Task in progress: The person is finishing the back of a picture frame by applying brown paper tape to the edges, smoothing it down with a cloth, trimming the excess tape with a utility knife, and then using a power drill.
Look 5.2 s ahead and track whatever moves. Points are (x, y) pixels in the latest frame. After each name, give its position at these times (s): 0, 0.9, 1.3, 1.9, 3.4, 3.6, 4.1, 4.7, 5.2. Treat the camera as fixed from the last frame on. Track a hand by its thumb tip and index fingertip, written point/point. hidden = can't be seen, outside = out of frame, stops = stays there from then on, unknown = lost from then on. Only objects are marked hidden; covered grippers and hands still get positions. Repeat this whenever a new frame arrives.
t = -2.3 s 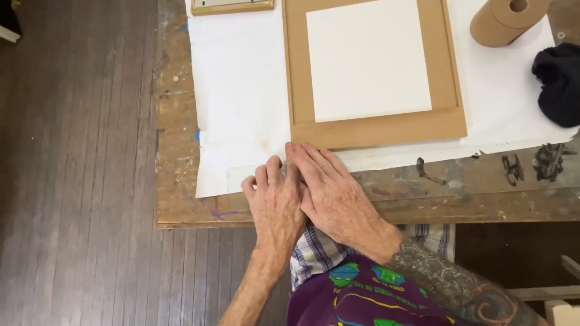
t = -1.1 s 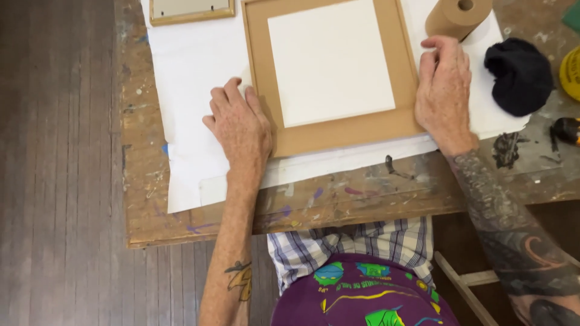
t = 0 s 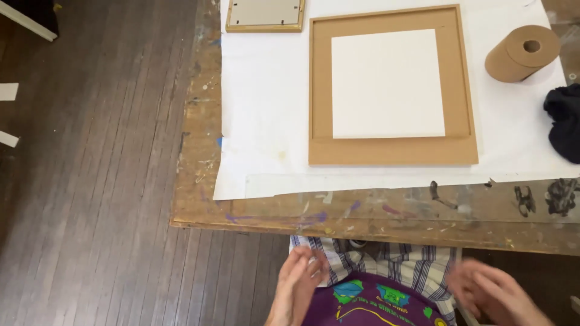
orange and black utility knife: outside outside outside (546, 200) (498, 184) (499, 186) (500, 199) (552, 222) (379, 206)
left hand: (304, 257)/(308, 262) (327, 166)/(319, 145) (474, 125)/(489, 109) (472, 139)/(477, 113) (474, 140)/(484, 110) (474, 141)/(484, 109) (472, 143)/(485, 110) (433, 99)/(425, 72) (330, 165)/(319, 165)

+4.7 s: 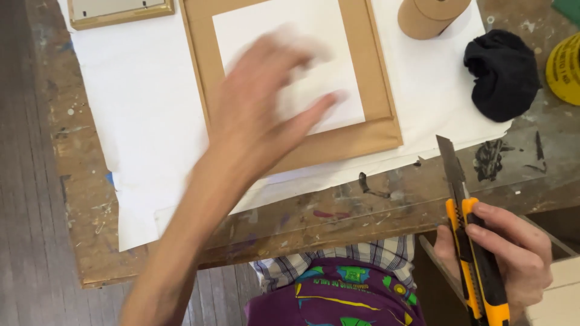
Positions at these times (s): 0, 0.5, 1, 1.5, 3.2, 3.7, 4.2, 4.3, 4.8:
orange and black utility knife: (471, 245) (293, 257) (251, 250) (251, 245) (275, 286) outside (556, 127) stops
left hand: (335, 105)/(317, 73) (248, 191)/(236, 192) (259, 185)/(239, 167) (260, 184)/(244, 160) (251, 184)/(234, 171) (242, 183)/(225, 152) (217, 173)/(206, 166) (217, 170)/(208, 168) (225, 174)/(218, 178)
right hand: (436, 226)/(469, 230) (292, 244)/(295, 221) (263, 233)/(258, 214) (264, 228)/(256, 211) (281, 274)/(286, 252) (569, 152)/outside (463, 156)/(471, 146) (414, 157)/(420, 150) (386, 143)/(392, 135)

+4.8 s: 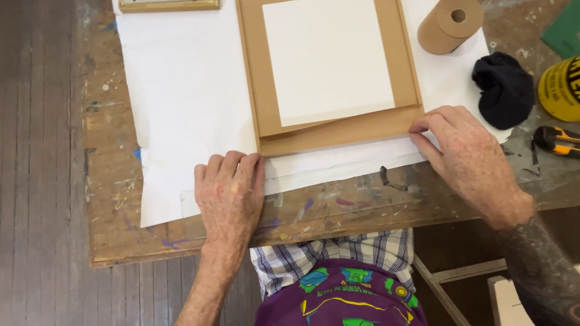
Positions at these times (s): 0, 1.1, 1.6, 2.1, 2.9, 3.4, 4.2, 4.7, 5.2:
black cloth: (504, 90) (504, 90) (504, 90) (504, 90) (504, 90) (504, 90) (504, 90) (504, 90) (381, 130)
left hand: (260, 157)/(254, 159) (244, 157)/(251, 166) (256, 156)/(250, 163) (260, 155)/(260, 157) (254, 154)/(257, 158) (262, 164)/(261, 158) (257, 165)/(257, 160) (267, 177)/(259, 166) (318, 192)/(293, 158)
right hand: (412, 138)/(418, 131) (285, 161)/(276, 149) (281, 153)/(275, 148) (401, 144)/(408, 131) (282, 158)/(281, 148) (317, 157)/(314, 146) (406, 151)/(414, 141) (429, 95)/(437, 68) (385, 133)/(363, 128)

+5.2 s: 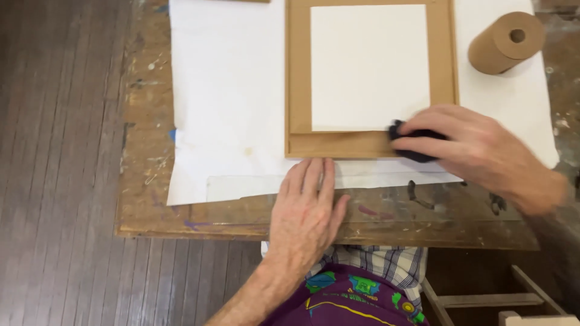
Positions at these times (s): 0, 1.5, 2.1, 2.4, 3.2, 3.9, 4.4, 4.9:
black cloth: (417, 142) (300, 134) (299, 134) (312, 114) (308, 102) (306, 140) (398, 147) (449, 144)
left hand: (349, 196)/(329, 159) (370, 192)/(326, 155) (371, 191)/(326, 155) (369, 193)/(327, 156) (373, 192)/(327, 155) (370, 193)/(328, 156) (366, 195)/(328, 158) (362, 193)/(326, 159)
right hand: (428, 146)/(405, 138) (305, 138)/(292, 137) (298, 137)/(287, 135) (313, 123)/(302, 119) (318, 114)/(298, 109) (310, 141)/(292, 142) (423, 142)/(394, 150) (490, 145)/(446, 146)

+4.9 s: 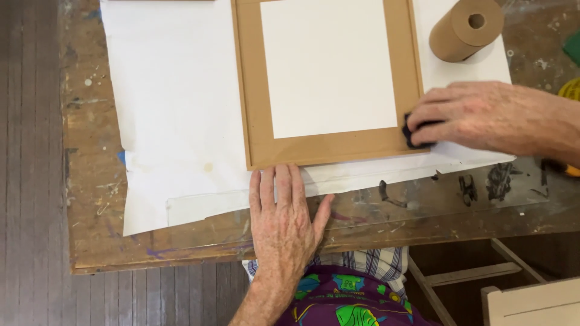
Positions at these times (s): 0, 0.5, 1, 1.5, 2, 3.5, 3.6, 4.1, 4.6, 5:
black cloth: (419, 131) (425, 123) (422, 133) (422, 134) (427, 120) (276, 162) (238, 157) (315, 107) outside outside
left hand: (332, 194)/(291, 163) (338, 184)/(308, 163) (395, 191)/(362, 154) (397, 192)/(362, 154) (396, 196)/(363, 155) (272, 187)/(234, 158) (276, 187)/(246, 159) (280, 184)/(260, 163) (264, 178)/(241, 145) (294, 188)/(276, 148)
right hand: (458, 130)/(415, 135) (460, 129)/(418, 133) (429, 147)/(415, 130) (430, 138)/(418, 137) (426, 138)/(416, 128) (307, 156)/(290, 141) (281, 160)/(269, 151) (315, 115)/(308, 103) (519, 76)/(521, 74) (411, 37)/(433, 7)

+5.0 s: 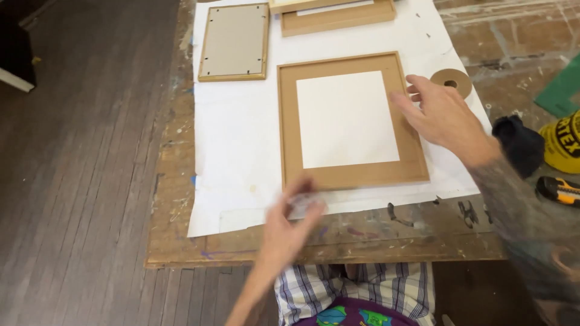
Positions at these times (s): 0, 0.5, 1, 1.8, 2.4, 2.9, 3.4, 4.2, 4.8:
square wooden picture frame with taped back: (347, 119) (344, 115) (423, 96) (375, 152) (376, 155) (375, 156) (413, 173) (389, 83) (355, 130)
left hand: (317, 199)/(305, 175) (296, 133)/(276, 119) (285, 131)/(262, 102) (270, 169)/(265, 163) (262, 169)/(272, 169) (289, 187)/(260, 168) (278, 176)/(255, 157) outside (402, 101)/(405, 104)
right hand: (396, 101)/(413, 82) (381, 125)/(422, 94) (505, 138)/(534, 97) (499, 168)/(532, 151) (500, 168)/(535, 150) (494, 164)/(523, 148) (547, 168)/(549, 137) (344, 191)/(331, 177) (306, 172)/(292, 148)

